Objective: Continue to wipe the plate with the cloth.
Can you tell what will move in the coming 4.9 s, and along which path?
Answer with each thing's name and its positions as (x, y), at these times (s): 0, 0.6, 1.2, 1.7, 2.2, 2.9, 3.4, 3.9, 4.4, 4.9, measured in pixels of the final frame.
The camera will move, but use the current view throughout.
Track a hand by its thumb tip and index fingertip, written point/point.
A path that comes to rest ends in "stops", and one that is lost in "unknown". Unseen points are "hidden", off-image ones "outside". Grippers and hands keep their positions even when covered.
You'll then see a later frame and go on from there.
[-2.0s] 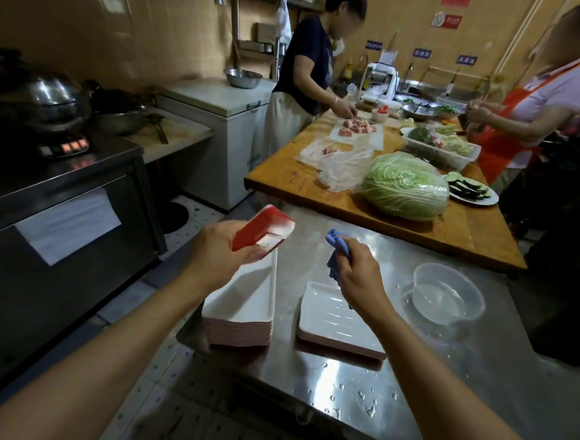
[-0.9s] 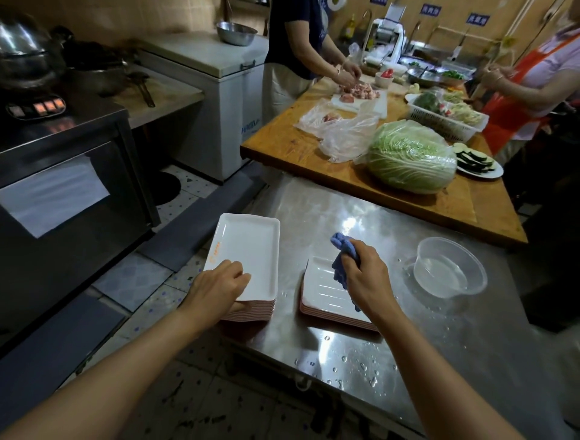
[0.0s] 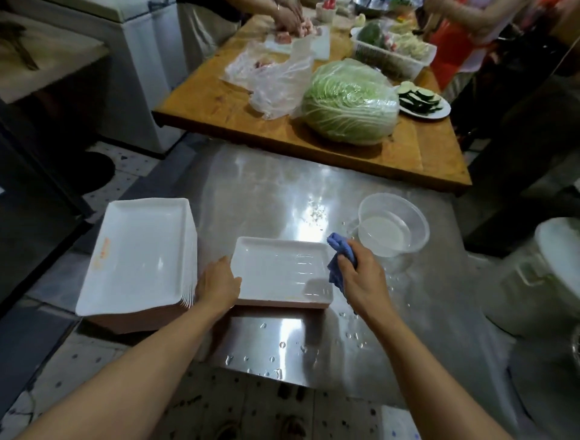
blue cloth: (340, 255) (371, 252) (442, 234) (462, 232) (464, 231) (377, 210) (358, 190) (423, 191) (336, 199) (384, 229)
red and white rectangular plate: (282, 270) (280, 269) (359, 198) (389, 188) (388, 193) (388, 219) (379, 221) (369, 214) (377, 213) (361, 193)
left hand: (237, 275)/(228, 265) (233, 277)/(230, 261) (321, 208)/(319, 182) (358, 192)/(365, 168) (353, 199)/(358, 174) (336, 233)/(335, 199) (321, 232)/(318, 199) (319, 228)/(316, 191) (313, 206)/(316, 183) (300, 194)/(301, 167)
right hand: (343, 252)/(328, 233) (376, 242)/(364, 229) (449, 220)/(440, 207) (472, 225)/(461, 212) (469, 224)/(470, 213) (369, 229)/(363, 206) (360, 201)/(360, 181) (438, 198)/(439, 181) (336, 200)/(320, 179) (395, 249)/(375, 231)

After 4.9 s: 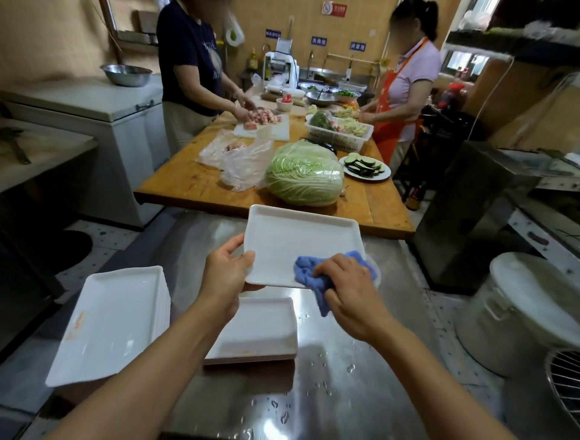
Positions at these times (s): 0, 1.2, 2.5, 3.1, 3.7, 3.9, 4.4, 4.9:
blue cloth: (319, 274) (341, 269) (294, 218) (324, 256) (340, 261) (328, 251) (320, 237) (311, 252)
red and white rectangular plate: (304, 247) (295, 267) (282, 287) (288, 261) (300, 271) (295, 274) (274, 263) (263, 251)
left hand: (252, 253)/(252, 231) (245, 253)/(253, 263) (289, 273)/(286, 251) (286, 243)/(276, 231) (283, 252)/(283, 224) (285, 257)/(287, 228) (251, 249)/(250, 232) (236, 242)/(234, 235)
right hand: (327, 289)/(314, 277) (348, 279)/(343, 271) (297, 234)/(298, 201) (312, 270)/(332, 227) (333, 283)/(327, 237) (322, 273)/(314, 229) (326, 256)/(314, 228) (311, 277)/(306, 242)

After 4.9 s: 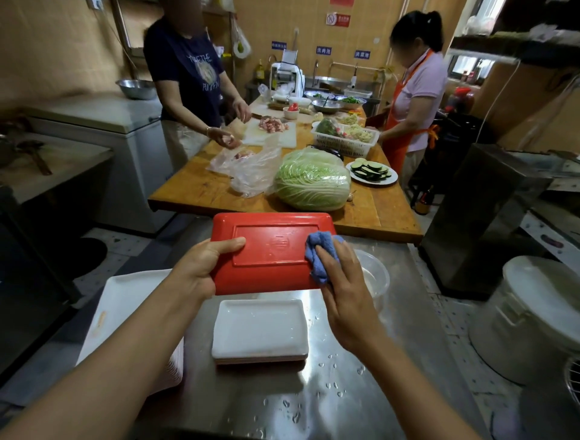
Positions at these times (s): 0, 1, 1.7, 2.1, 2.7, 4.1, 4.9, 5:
blue cloth: (320, 252) (287, 241) (218, 271) (209, 287) (226, 296) (327, 307) (371, 279) (385, 275)
red and white rectangular plate: (275, 252) (231, 264) (131, 277) (123, 325) (133, 322) (128, 316) stops
red and white rectangular plate: (260, 328) (260, 328) (260, 328) (260, 328) (260, 328) (261, 329) (300, 270) (312, 258)
left hand: (249, 243)/(247, 236) (196, 253)/(206, 251) (108, 303)/(100, 296) (93, 373)/(96, 368) (105, 408)/(111, 383) (216, 337)/(210, 331) (263, 291)/(265, 272) (281, 273)/(279, 255)
right hand: (320, 276)/(315, 243) (280, 251)/(284, 228) (218, 271)/(215, 256) (211, 289)/(207, 276) (228, 297)/(223, 286) (329, 305)/(325, 293) (373, 276)/(368, 267) (384, 273)/(382, 264)

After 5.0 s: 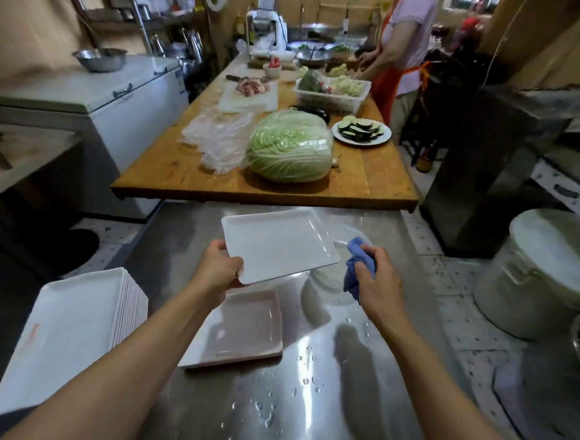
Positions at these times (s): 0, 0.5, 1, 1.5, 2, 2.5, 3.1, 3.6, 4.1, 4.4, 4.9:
blue cloth: (358, 261) (390, 264) (390, 260) (363, 226) (323, 214) (212, 218) (225, 274) (265, 243) (303, 218) (299, 258) (295, 269)
red and white rectangular plate: (279, 244) (314, 221) (320, 220) (303, 237) (275, 253) (279, 245) (272, 238) (281, 246) (260, 240) (258, 233) (263, 246)
left hand: (239, 268)/(237, 246) (294, 228)/(293, 208) (296, 224)/(296, 205) (264, 259)/(263, 234) (226, 280)/(232, 244) (207, 274)/(215, 230) (195, 247)/(204, 229) (203, 248)/(214, 235) (189, 246)/(198, 224) (188, 243)/(194, 224) (196, 260)/(201, 242)
right hand: (358, 259)/(354, 249) (391, 262)/(387, 250) (393, 257)/(390, 243) (359, 232)/(365, 212) (328, 235)/(325, 212) (212, 238)/(204, 214) (221, 292)/(207, 279) (262, 263)/(259, 242) (300, 233)/(303, 207) (299, 271)/(296, 251) (306, 293)/(294, 270)

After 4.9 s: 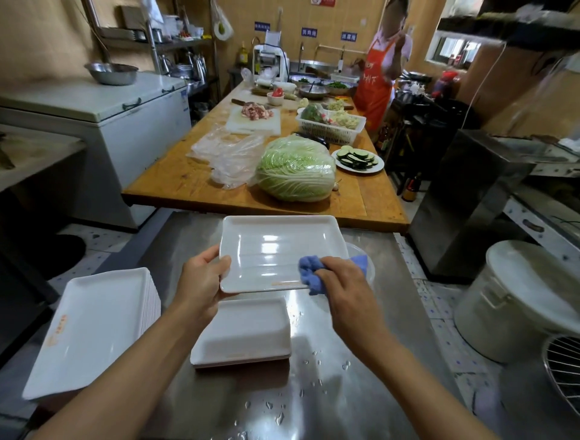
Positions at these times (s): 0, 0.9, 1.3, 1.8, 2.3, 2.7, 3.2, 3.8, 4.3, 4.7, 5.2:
blue cloth: (317, 272) (325, 247) (314, 224) (299, 229) (308, 273) (331, 279) (310, 258) (327, 242) (287, 270) (226, 259) (237, 255)
red and white rectangular plate: (284, 253) (280, 265) (281, 274) (272, 285) (272, 261) (283, 274) (284, 282) (275, 266) (261, 252) (239, 257) (179, 274)
left hand: (231, 260)/(239, 244) (298, 263)/(292, 256) (287, 263)/(283, 243) (276, 270)/(268, 247) (263, 242)/(259, 231) (263, 235)/(226, 203) (268, 265)/(263, 243) (240, 253)/(240, 240) (226, 235)/(231, 248) (193, 245)/(204, 250) (111, 266)/(119, 266)
right hand: (326, 294)/(318, 273) (323, 251)/(320, 237) (303, 244)/(307, 207) (297, 229)/(303, 199) (303, 274)/(318, 230) (319, 289)/(324, 247) (304, 264)/(294, 221) (327, 248)/(323, 216) (268, 289)/(271, 248) (206, 270)/(215, 230) (239, 257)/(235, 254)

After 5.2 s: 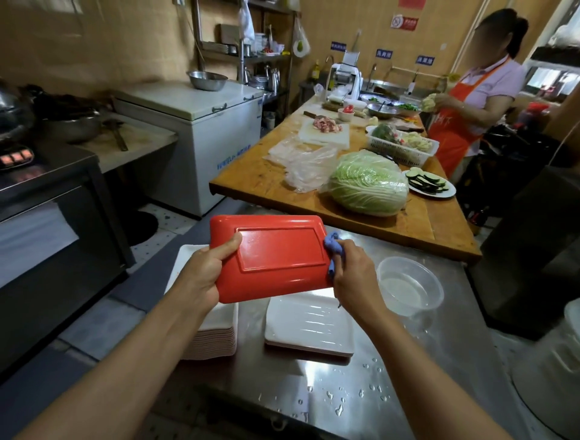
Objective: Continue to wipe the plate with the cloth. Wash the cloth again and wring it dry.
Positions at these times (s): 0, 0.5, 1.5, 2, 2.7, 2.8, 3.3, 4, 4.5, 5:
blue cloth: (333, 249) (286, 265) (305, 289) (342, 294) (423, 288) (431, 283) (431, 271) (431, 263) (420, 268) (430, 260)
red and white rectangular plate: (271, 257) (210, 256) (208, 283) (204, 279) (204, 279) (204, 279) (204, 279) hidden hidden hidden
left hand: (245, 236)/(246, 238) (207, 277)/(202, 269) (210, 335)/(207, 305) (303, 302)/(296, 285) (419, 292)/(434, 285) (417, 289)/(431, 276) (422, 266)/(425, 266) (431, 262)/(429, 255) (420, 263)/(416, 260) (425, 263)/(435, 267)
right hand: (337, 250)/(330, 247) (288, 260)/(280, 253) (308, 278)/(300, 272) (343, 272)/(345, 270) (427, 290)/(442, 294) (440, 285)/(455, 288) (445, 258)/(441, 265) (428, 254)/(435, 261) (418, 260)/(424, 266) (426, 253)/(429, 260)

